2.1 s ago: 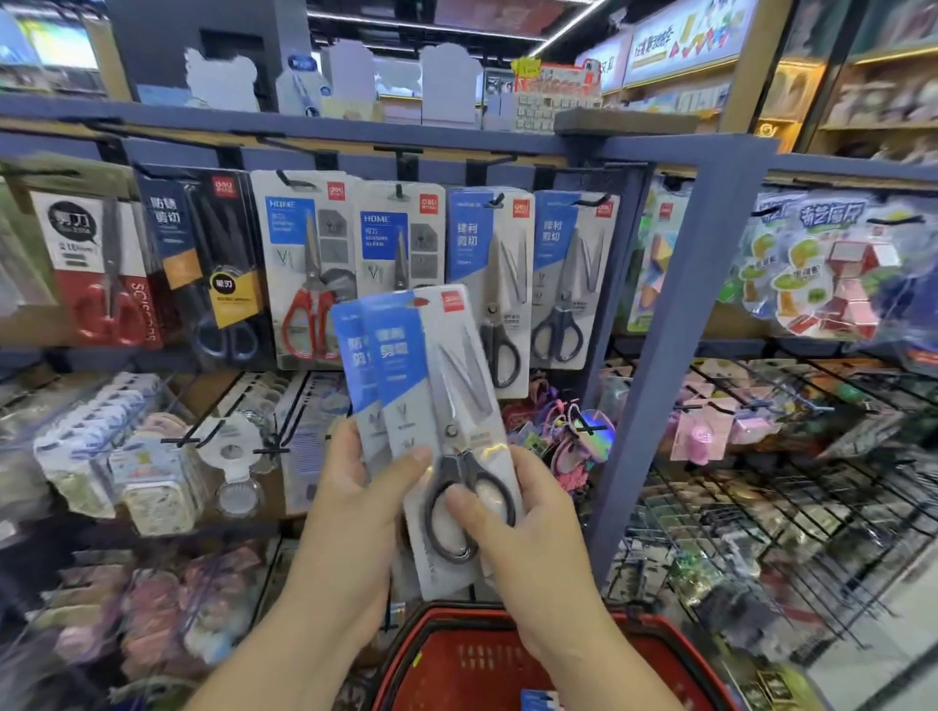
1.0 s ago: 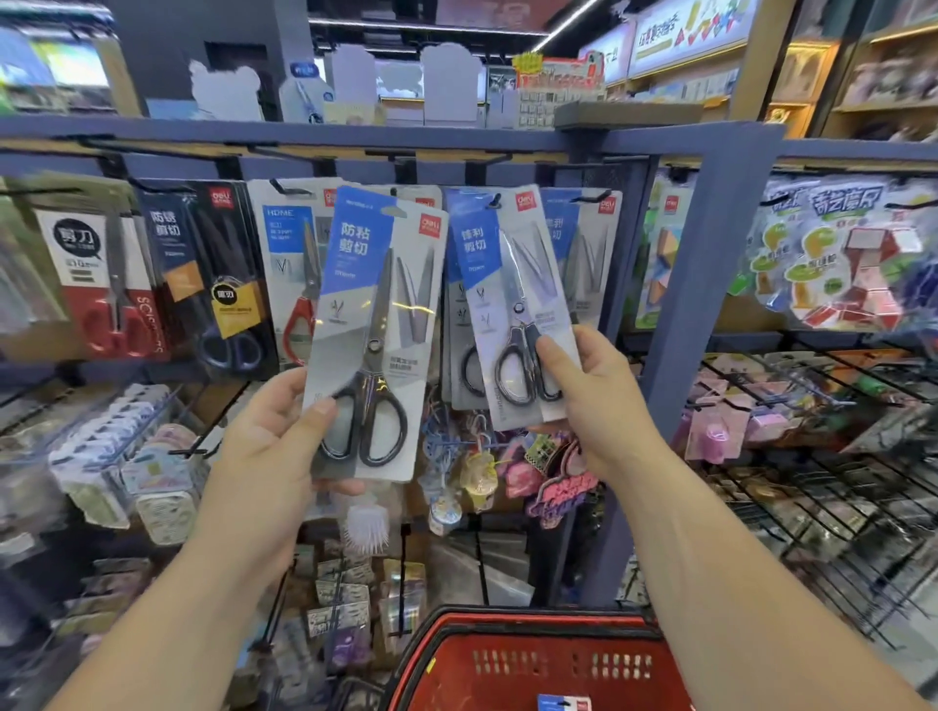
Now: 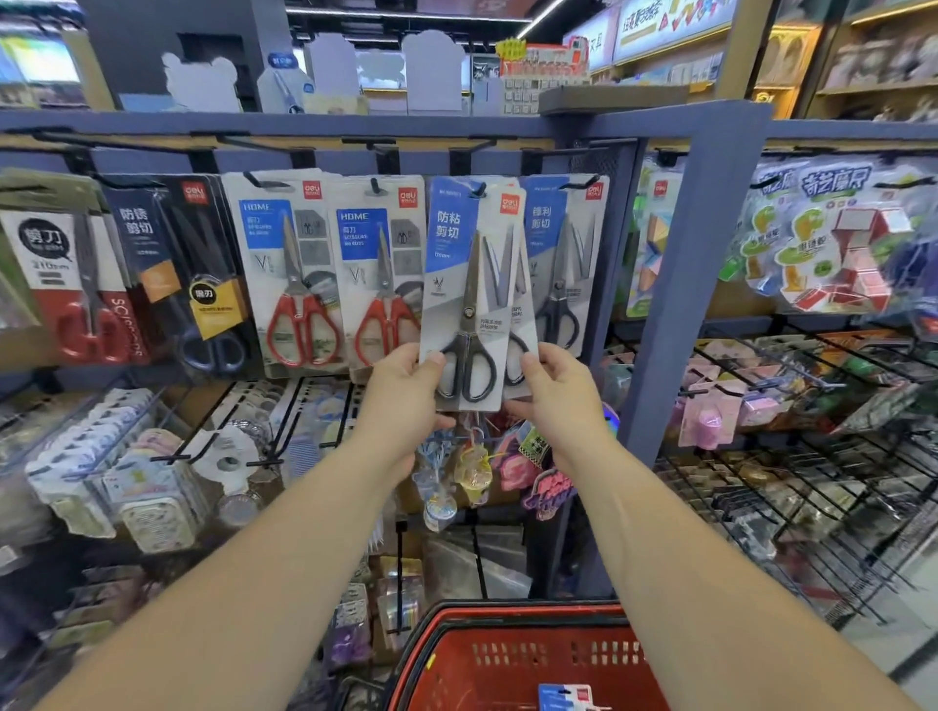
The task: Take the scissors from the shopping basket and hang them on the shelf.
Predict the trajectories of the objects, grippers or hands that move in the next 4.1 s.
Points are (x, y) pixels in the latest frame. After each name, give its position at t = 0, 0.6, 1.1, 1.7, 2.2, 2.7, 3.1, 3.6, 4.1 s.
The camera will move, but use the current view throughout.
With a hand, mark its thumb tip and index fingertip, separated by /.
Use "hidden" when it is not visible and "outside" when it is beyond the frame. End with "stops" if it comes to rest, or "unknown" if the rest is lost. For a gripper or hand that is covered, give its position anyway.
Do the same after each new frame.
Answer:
black-handled scissors pack: (522, 305) (530, 330) (530, 330) (530, 330) (530, 330) (530, 330) (530, 330) (530, 330) hidden
black-handled non-stick scissors pack: (469, 290) (580, 224) stops
teal-handled scissors pack: hidden outside outside outside outside outside outside (608, 649) (637, 525)
blue-handled scissors pack: hidden hidden hidden hidden hidden outside outside (550, 670) (508, 595)
left hand: (435, 350)/(453, 349) (454, 445)/(435, 440) outside outside outside (521, 681)/(527, 677) outside (555, 675)/(524, 623) (479, 583)/(478, 527)
right hand: (528, 353)/(513, 349) (581, 485)/(575, 487) outside outside outside (560, 679)/outside outside (603, 657)/(589, 614) (640, 540)/(623, 493)

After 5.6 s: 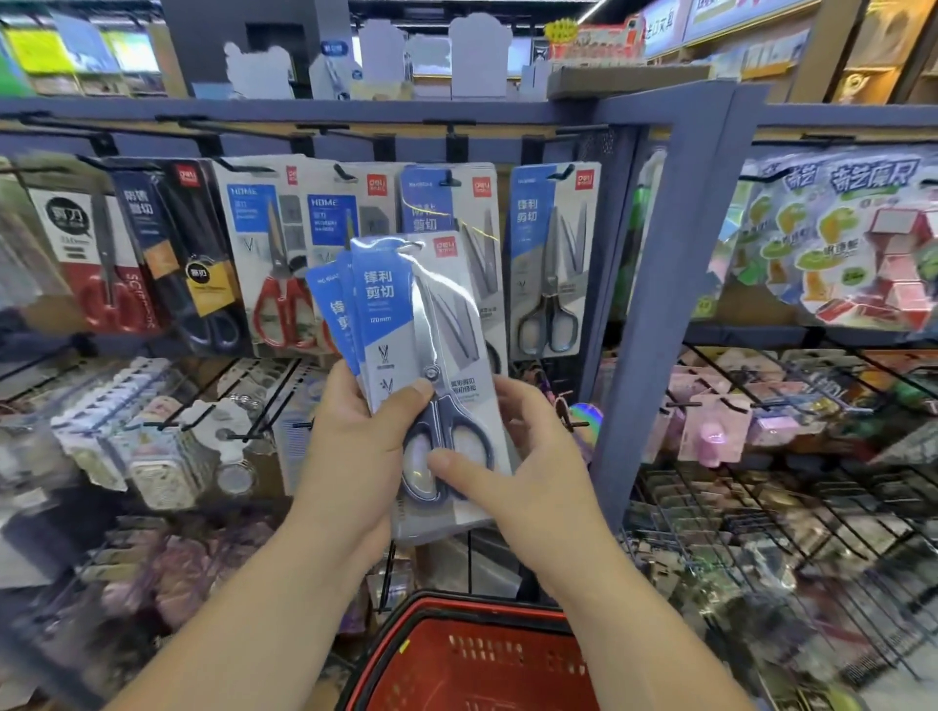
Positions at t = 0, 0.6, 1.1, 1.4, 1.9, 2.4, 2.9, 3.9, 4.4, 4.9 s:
blue-handled scissors pack: (432, 374) (491, 369) (533, 335) (573, 288) (550, 276) (545, 266) (545, 266) hidden hidden hidden
blue-handled scissors pack: (340, 323) (399, 382) (413, 394) (402, 389) (400, 392) (425, 404) (511, 402) (570, 285) (594, 291) (601, 296)
blue-handled scissors pack: hidden (339, 329) (329, 320) (310, 319) (311, 322) (333, 334) (413, 382) (397, 345) (521, 295) (546, 285)
left hand: (419, 386)/(407, 349) (433, 403)/(421, 355) (397, 393)/(389, 343) (381, 389)/(372, 335) (381, 393)/(375, 338) (404, 404)/(398, 349) (434, 439)/(436, 386) (370, 396)/(388, 374) (480, 320)/(502, 313) (525, 316)/(537, 323)
right hand: (430, 464)/(472, 387) (508, 433)/(518, 386) (543, 416)/(570, 371) (574, 356)/(601, 324) (544, 328)/(561, 321) (482, 415)/(496, 387) (480, 474)/(507, 422) (565, 335)/(574, 325) (590, 374)/(588, 393) (588, 372)/(578, 390)

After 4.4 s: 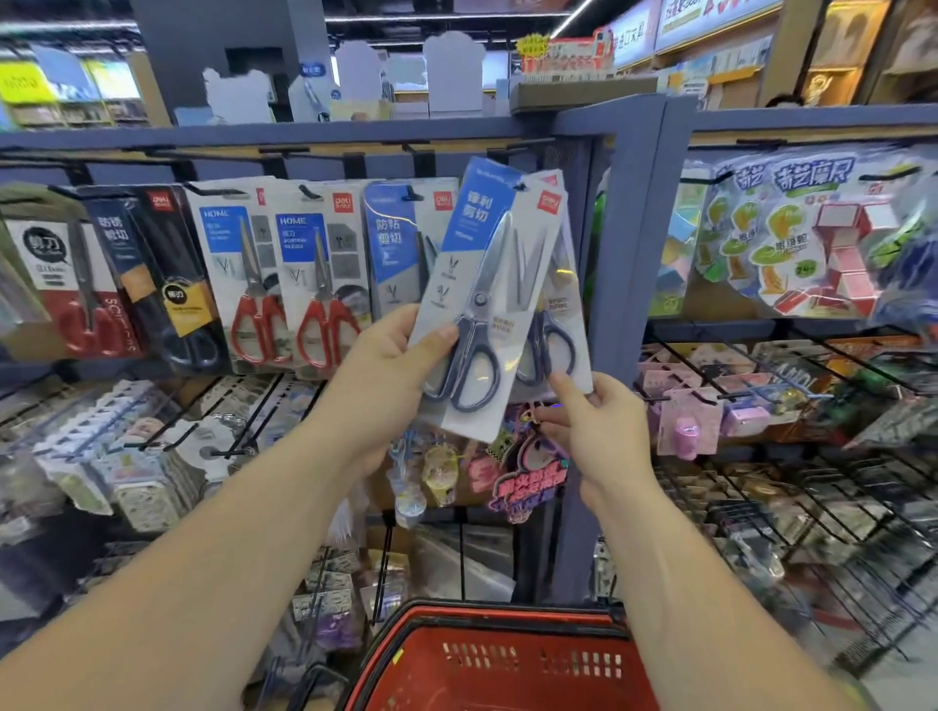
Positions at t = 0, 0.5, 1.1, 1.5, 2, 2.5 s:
blue-handled scissors pack: (484, 301) (510, 290) (514, 270) stops
left hand: (445, 326)/(465, 318) (491, 321)/(504, 327) (428, 353)/(391, 302) (442, 361)/(403, 299) (442, 364)/(365, 309) (389, 370)/(345, 316)
right hand: (558, 373)/(557, 392) (556, 372)/(548, 389) (497, 351)/(522, 287) (460, 346)/(480, 297) (452, 345)/(467, 319) (515, 316)/(518, 306)

